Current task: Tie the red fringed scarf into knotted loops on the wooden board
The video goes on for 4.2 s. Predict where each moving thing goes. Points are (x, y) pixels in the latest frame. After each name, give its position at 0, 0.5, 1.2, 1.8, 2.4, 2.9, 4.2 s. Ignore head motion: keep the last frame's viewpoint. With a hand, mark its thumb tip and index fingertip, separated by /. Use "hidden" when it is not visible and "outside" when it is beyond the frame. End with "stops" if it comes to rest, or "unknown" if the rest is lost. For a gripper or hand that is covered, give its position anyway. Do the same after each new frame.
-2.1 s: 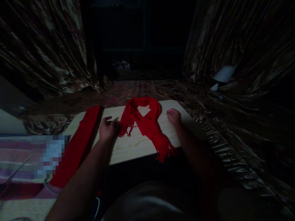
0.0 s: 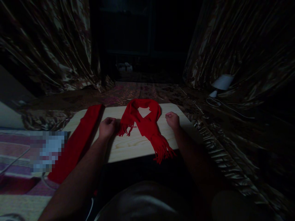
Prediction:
left hand: (115, 121)/(116, 121) (122, 121)/(119, 114) (133, 130)/(135, 129) (137, 136)/(139, 133) (136, 136)/(138, 133) (137, 136)/(138, 133) (144, 137)/(142, 130)
right hand: (167, 116)/(165, 116) (166, 116)/(165, 116) (161, 125)/(160, 125) (160, 126)/(159, 127) (161, 127)/(159, 128) (160, 128)/(159, 128) (152, 137)/(149, 130)

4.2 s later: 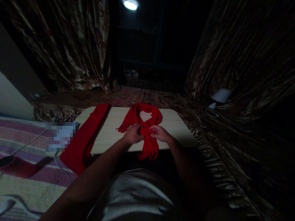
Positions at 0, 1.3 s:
left hand: (143, 135)/(143, 129) (138, 129)/(141, 125)
right hand: (151, 136)/(149, 130) (153, 115)/(154, 115)

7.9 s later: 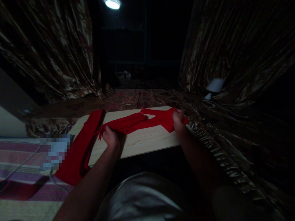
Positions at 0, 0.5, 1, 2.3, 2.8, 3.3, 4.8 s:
red fringed scarf: (150, 122) (144, 122) (143, 123) (147, 120) (146, 121) (145, 121) (144, 125)

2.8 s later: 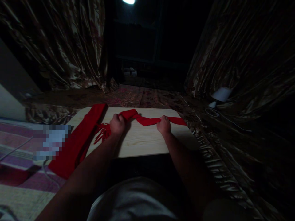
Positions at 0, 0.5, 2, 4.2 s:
right hand: (160, 122)/(160, 119) (161, 122)/(165, 114) (155, 126)/(151, 125) (159, 122)/(157, 118)

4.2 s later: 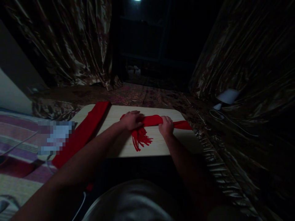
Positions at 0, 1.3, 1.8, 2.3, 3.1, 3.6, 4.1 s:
red fringed scarf: (152, 121) (140, 119) (138, 120) (143, 119) (141, 111) (142, 113) (145, 114)
left hand: (139, 123)/(139, 113) (118, 112)/(117, 111) (121, 111)/(120, 113) unknown
right hand: (163, 123)/(160, 118) (153, 123)/(154, 122) (154, 133)/(148, 133) (164, 125)/(160, 122) (165, 113)/(164, 110) (166, 117)/(163, 115) (170, 116)/(167, 115)

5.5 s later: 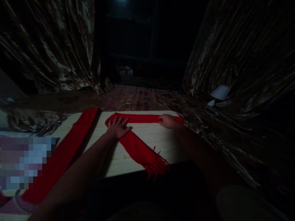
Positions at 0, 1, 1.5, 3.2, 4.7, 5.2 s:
red fringed scarf: (142, 118) (142, 117) (143, 113) (149, 120) (153, 121) (150, 125)
right hand: (161, 121)/(159, 120) (176, 112)/(175, 112) (155, 99)/(151, 104) (150, 116)/(151, 121) (200, 141)/(193, 143) (157, 133)/(149, 137)

